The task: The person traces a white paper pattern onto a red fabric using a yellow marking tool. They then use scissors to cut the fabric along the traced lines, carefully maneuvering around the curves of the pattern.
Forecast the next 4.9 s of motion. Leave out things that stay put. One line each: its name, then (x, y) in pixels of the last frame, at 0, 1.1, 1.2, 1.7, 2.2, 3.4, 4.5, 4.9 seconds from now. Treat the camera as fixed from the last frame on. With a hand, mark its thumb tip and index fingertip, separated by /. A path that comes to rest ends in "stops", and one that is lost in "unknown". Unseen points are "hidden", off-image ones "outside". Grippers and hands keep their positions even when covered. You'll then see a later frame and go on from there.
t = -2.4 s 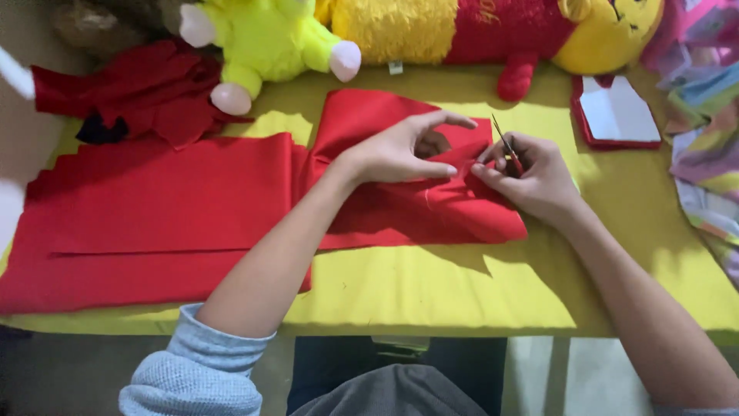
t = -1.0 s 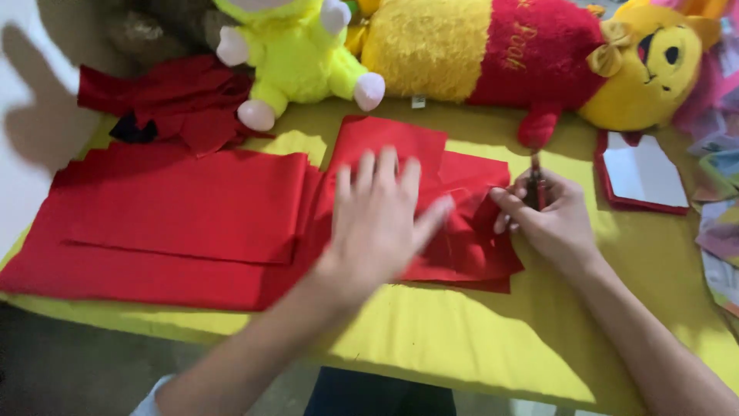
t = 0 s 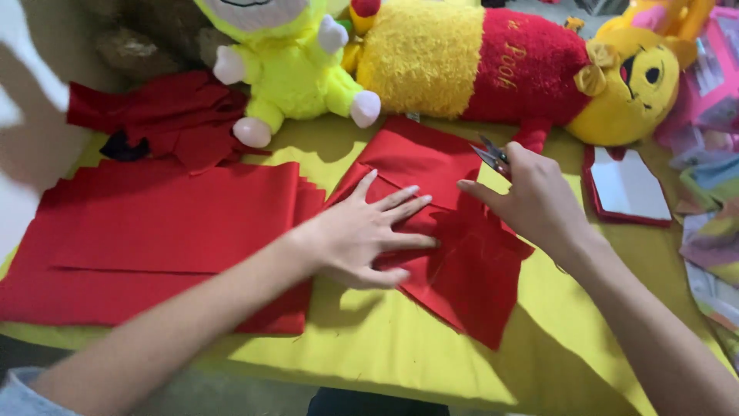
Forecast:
red fabric with traced outline: (436, 225) (441, 254) (441, 257) (464, 202) (460, 193) (463, 196) (463, 184) (462, 184)
small black thread snips: (495, 159) (525, 187) (525, 179) (537, 140) (524, 191) (498, 195) (491, 204) (469, 207)
left hand: (401, 276)/(431, 241) (400, 211)/(367, 185) (399, 213)/(380, 196) (421, 189)/(392, 127) (424, 214)/(445, 209) (453, 199)/(456, 180) (449, 199)/(450, 176) (443, 190)/(444, 159)
right hand: (465, 186)/(507, 180) (496, 215)/(539, 201) (496, 210)/(528, 204) (524, 157)/(557, 150) (509, 199)/(498, 212) (478, 203)/(481, 207) (482, 208)/(474, 195) (485, 210)/(466, 235)

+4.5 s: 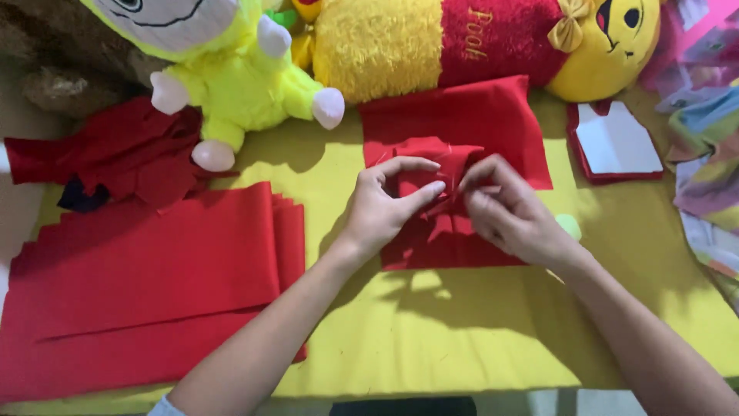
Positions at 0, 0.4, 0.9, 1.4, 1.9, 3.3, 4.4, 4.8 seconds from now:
small black thread snips: (485, 190) (463, 195) (468, 201) (466, 200) stops
left hand: (440, 192)/(438, 166) (432, 184)/(428, 150) (440, 195)/(438, 151) (437, 196)/(435, 148) (436, 197)/(434, 148) (437, 204)/(438, 152) (446, 208)/(447, 150) (445, 209)/(444, 149)
right hand: (476, 196)/(466, 182) (480, 196)/(463, 225) (479, 194)/(462, 226) (476, 202)/(451, 196) (477, 204)/(453, 194) (466, 207)/(462, 239) (466, 200)/(467, 235) (470, 202)/(463, 233)

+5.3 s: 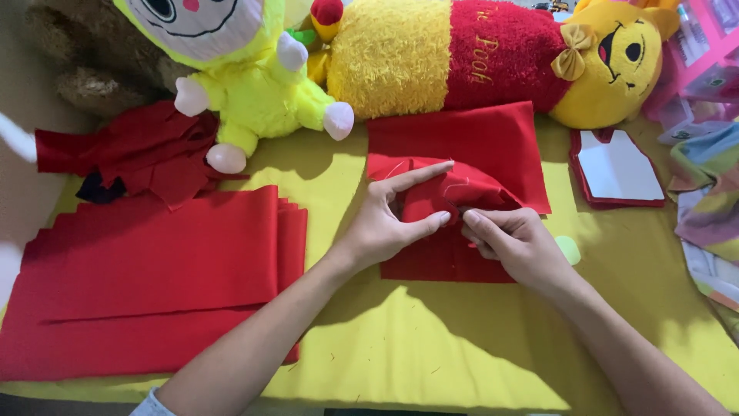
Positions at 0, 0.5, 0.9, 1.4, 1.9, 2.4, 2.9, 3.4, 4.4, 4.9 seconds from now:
small black thread snips: (464, 215) (467, 212) (480, 209) (497, 195) (530, 184) (500, 197) (502, 204) (456, 208) stops
left hand: (448, 223)/(448, 162) (444, 214)/(444, 154) (429, 193)/(426, 141) (456, 207)/(463, 168) (402, 165)/(393, 120) (446, 211)/(444, 198) (437, 199)/(408, 208) (439, 191)/(410, 199) (440, 187)/(407, 195) (438, 187)/(406, 192)
right hand: (474, 218)/(455, 236) (479, 213)/(458, 232) (489, 205)/(465, 228) (476, 205)/(479, 211) (512, 195)/(504, 186) (465, 208)/(474, 203) (501, 210)/(486, 196) (466, 209)/(461, 263) (467, 212)/(471, 266) (469, 209)/(468, 266)

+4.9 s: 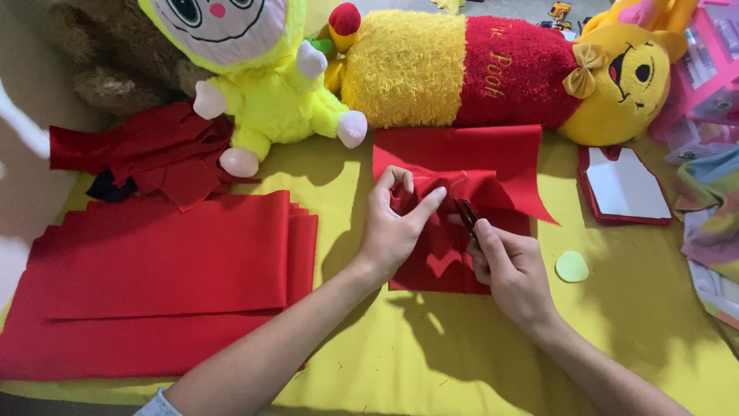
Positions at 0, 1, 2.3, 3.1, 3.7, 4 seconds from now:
right hand: (479, 216)/(476, 272) (484, 225)/(489, 207) (470, 226)/(464, 208) stops

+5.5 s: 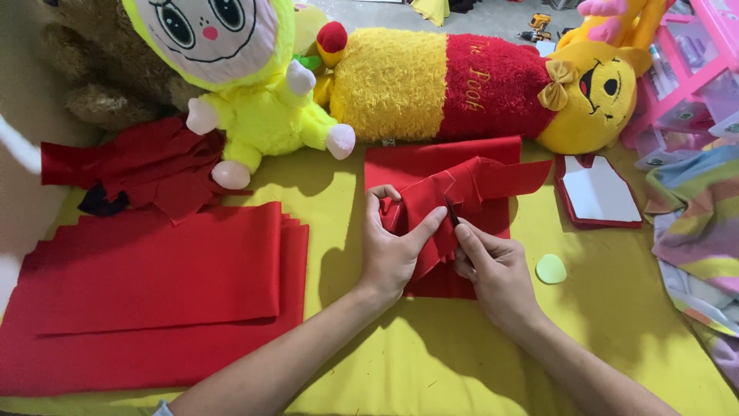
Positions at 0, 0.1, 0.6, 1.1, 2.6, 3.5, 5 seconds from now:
red fabric with traced outline: (445, 208) (445, 208) (445, 208) (444, 207) (458, 231) (429, 255) (414, 254)
small black thread snips: (455, 221) (455, 221) (455, 221) (455, 221) (512, 206) (443, 183) (515, 212)
left hand: (436, 216)/(400, 199) (436, 217)/(400, 200) (446, 211)/(400, 202) (445, 212)/(401, 202) (444, 218)/(434, 199) (426, 268)/(397, 281) (430, 210)/(414, 186)
right hand: (463, 231)/(454, 215) (463, 232)/(453, 215) (461, 230)/(453, 214) (462, 231)/(452, 215) (489, 241)/(497, 232) (442, 223)/(432, 209) (488, 212)/(493, 190)

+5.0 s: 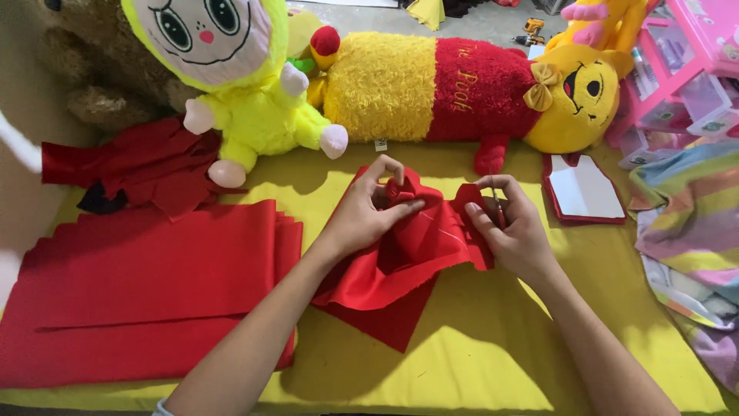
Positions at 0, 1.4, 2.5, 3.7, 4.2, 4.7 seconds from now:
red fabric with traced outline: (402, 248) (386, 254) stops
small black thread snips: (499, 209) (462, 225) stops
left hand: (417, 206)/(402, 183) (424, 228)/(416, 187) (432, 227)/(414, 184) (433, 235)/(415, 191) stops
right hand: (474, 209)/(479, 188) (466, 225)/(451, 221) (455, 230)/(439, 218) stops

